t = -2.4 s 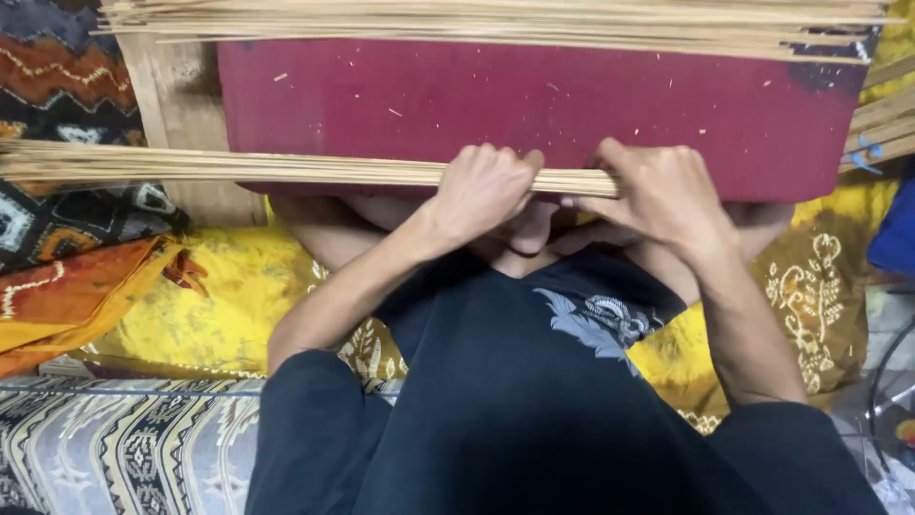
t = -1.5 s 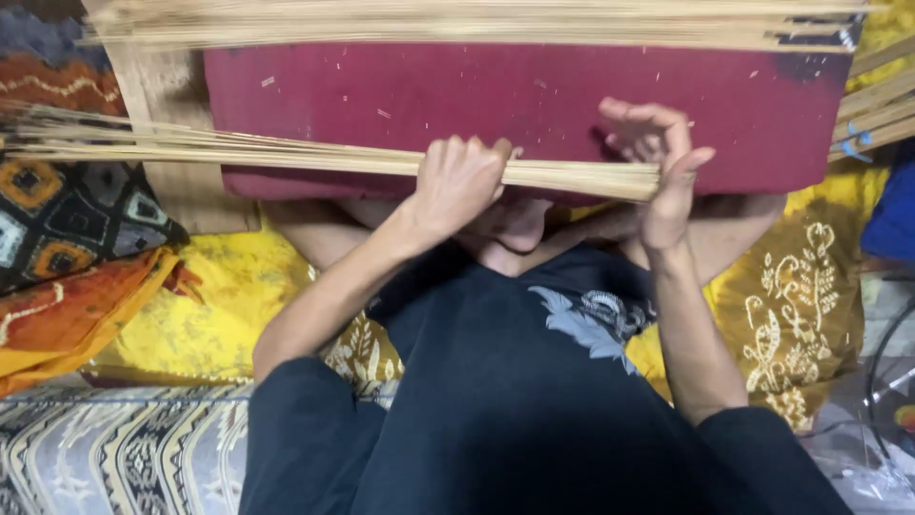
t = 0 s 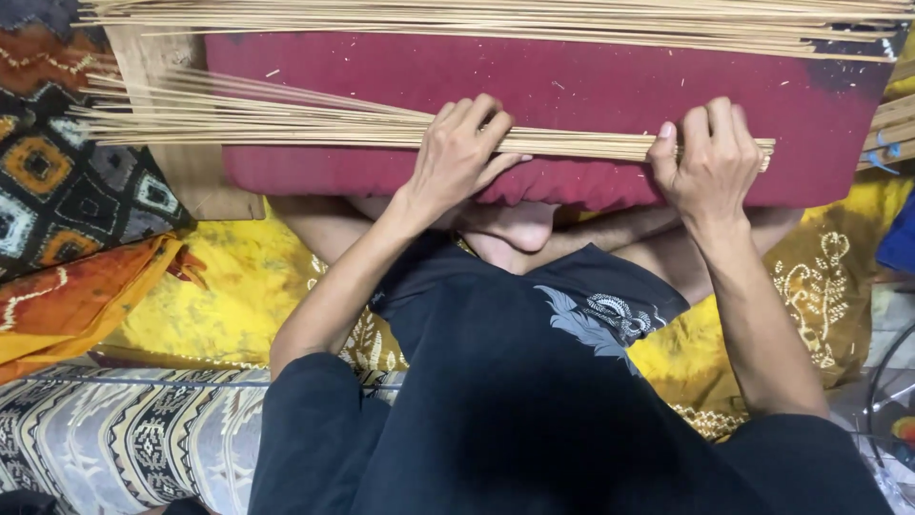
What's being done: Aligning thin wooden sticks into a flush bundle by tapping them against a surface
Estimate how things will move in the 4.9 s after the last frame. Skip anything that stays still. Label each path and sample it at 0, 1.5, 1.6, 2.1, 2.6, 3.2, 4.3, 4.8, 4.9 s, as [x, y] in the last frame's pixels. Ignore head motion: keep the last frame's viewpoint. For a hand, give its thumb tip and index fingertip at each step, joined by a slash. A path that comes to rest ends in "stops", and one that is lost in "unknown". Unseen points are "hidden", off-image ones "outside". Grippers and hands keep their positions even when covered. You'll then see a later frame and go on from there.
left hand: [521, 151]/[505, 125] [508, 160]/[513, 113] [509, 162]/[509, 115] [525, 170]/[522, 112] [567, 159]/[564, 108] [555, 122]/[541, 119] [556, 118]/[541, 119] [560, 116]/[540, 116] [559, 117]/[547, 110]
right hand: [672, 121]/[687, 136] [618, 161]/[639, 124] [614, 169]/[636, 129] [618, 158]/[629, 151] [631, 142]/[634, 138] [742, 125]/[743, 107] [726, 145]/[727, 139] [736, 126]/[761, 107] [744, 135]/[743, 114]

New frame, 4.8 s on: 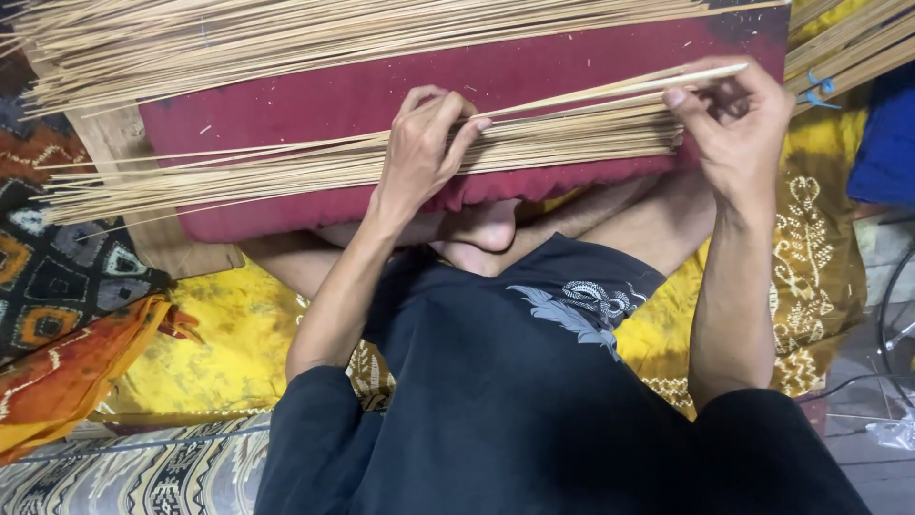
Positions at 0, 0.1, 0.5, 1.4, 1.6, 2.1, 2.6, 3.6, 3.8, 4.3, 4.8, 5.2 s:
right hand: [666, 93]/[686, 70] [674, 101]/[672, 80] [662, 112]/[667, 105] [672, 113]/[675, 112] [676, 102]/[677, 109] [664, 131]/[666, 101] [665, 114]/[676, 100] [655, 136]/[694, 62] [641, 141]/[642, 121] [660, 121]/[667, 117] [639, 147]/[642, 130] [657, 136]/[658, 129]

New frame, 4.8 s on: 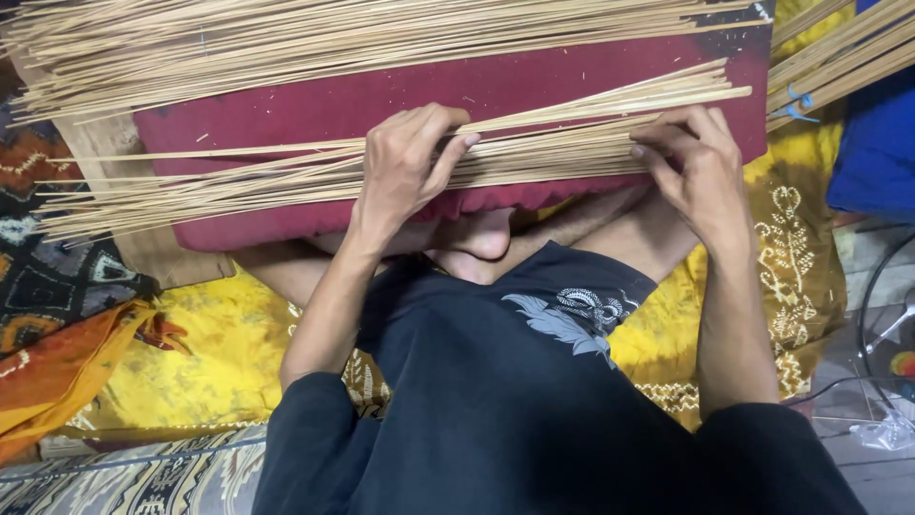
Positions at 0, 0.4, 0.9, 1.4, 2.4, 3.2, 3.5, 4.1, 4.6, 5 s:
right hand: [634, 152]/[637, 135] [651, 141]/[652, 135] [636, 139]/[636, 122] [661, 122]/[683, 99] [651, 136]/[677, 85] [656, 131]/[662, 110] [658, 136]/[697, 133] [653, 126]/[658, 125] [610, 178]/[623, 137] [616, 155]/[620, 132]

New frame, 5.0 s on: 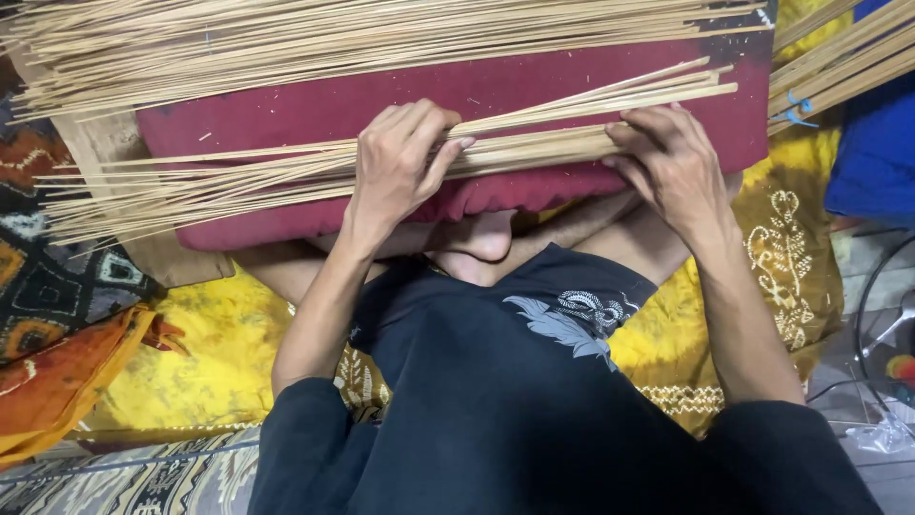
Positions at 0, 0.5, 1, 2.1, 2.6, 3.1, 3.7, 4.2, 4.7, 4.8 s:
left hand: [465, 141]/[457, 128] [468, 136]/[460, 126] [479, 140]/[459, 138] [471, 134]/[459, 124] [471, 134]/[455, 131] [481, 150]/[466, 142] [493, 157]/[466, 161] [472, 135]/[449, 136] [485, 138]/[464, 132] [485, 137]/[457, 138]
right hand: [611, 156]/[615, 133] [616, 140]/[616, 135] [629, 129]/[659, 96] [636, 150]/[637, 134] [642, 152]/[660, 117] [666, 130]/[678, 82] [767, 88]/[707, 30] [629, 152]/[628, 129] [636, 136]/[646, 114] [637, 126]/[670, 90]

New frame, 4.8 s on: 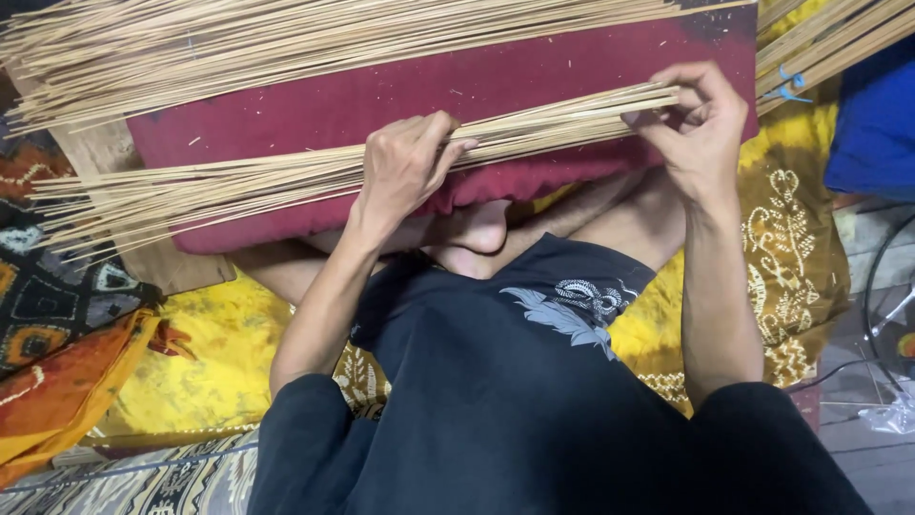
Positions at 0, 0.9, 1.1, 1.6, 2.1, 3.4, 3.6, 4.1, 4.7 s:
left hand: [472, 135]/[444, 136] [463, 137]/[436, 133] [452, 131]/[430, 122] [446, 128]/[430, 121] [458, 133]/[437, 128] [523, 163]/[508, 125] [534, 162]/[511, 116] [510, 130]/[510, 126] [511, 131]/[512, 129]
right hand: [627, 118]/[657, 80] [638, 132]/[666, 76] [618, 132]/[622, 104] [617, 126]/[616, 110] [623, 125]/[628, 115] [636, 117]/[632, 110] [636, 116]/[643, 101] [641, 126]/[648, 95] [641, 155]/[644, 148]

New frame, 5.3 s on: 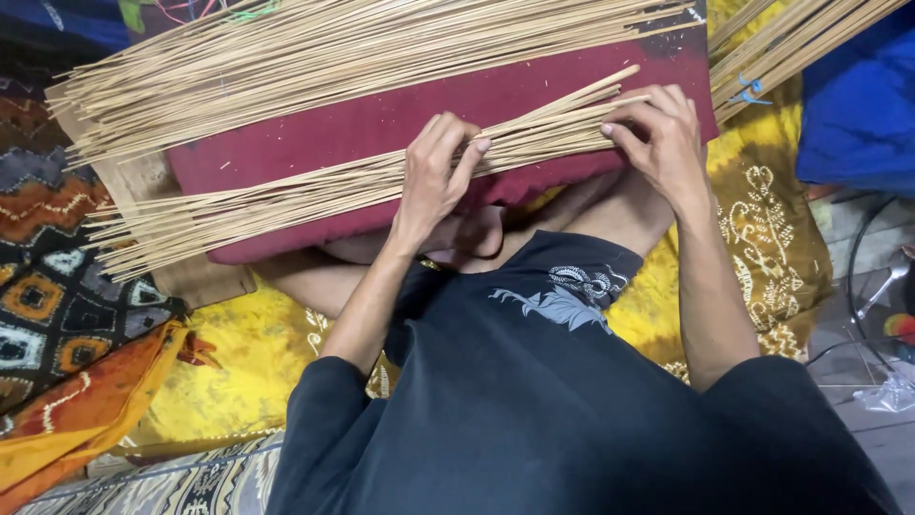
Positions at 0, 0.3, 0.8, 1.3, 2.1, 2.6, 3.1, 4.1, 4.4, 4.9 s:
left hand: [487, 139]/[478, 141] [492, 136]/[485, 137] [492, 135]/[483, 128] [503, 143]/[493, 142] [496, 140]/[492, 137] [499, 138]/[493, 136] [487, 129]/[482, 124] [490, 136]/[485, 123] [493, 137]/[482, 132] [492, 131]/[487, 126]
right hand: [601, 129]/[608, 123] [609, 122]/[614, 110] [600, 123]/[605, 114] [600, 131]/[614, 108] [605, 142]/[605, 133] [630, 115]/[651, 84] [589, 172]/[584, 149] [589, 157]/[580, 150] [583, 126]/[584, 113] [582, 123]/[591, 97]

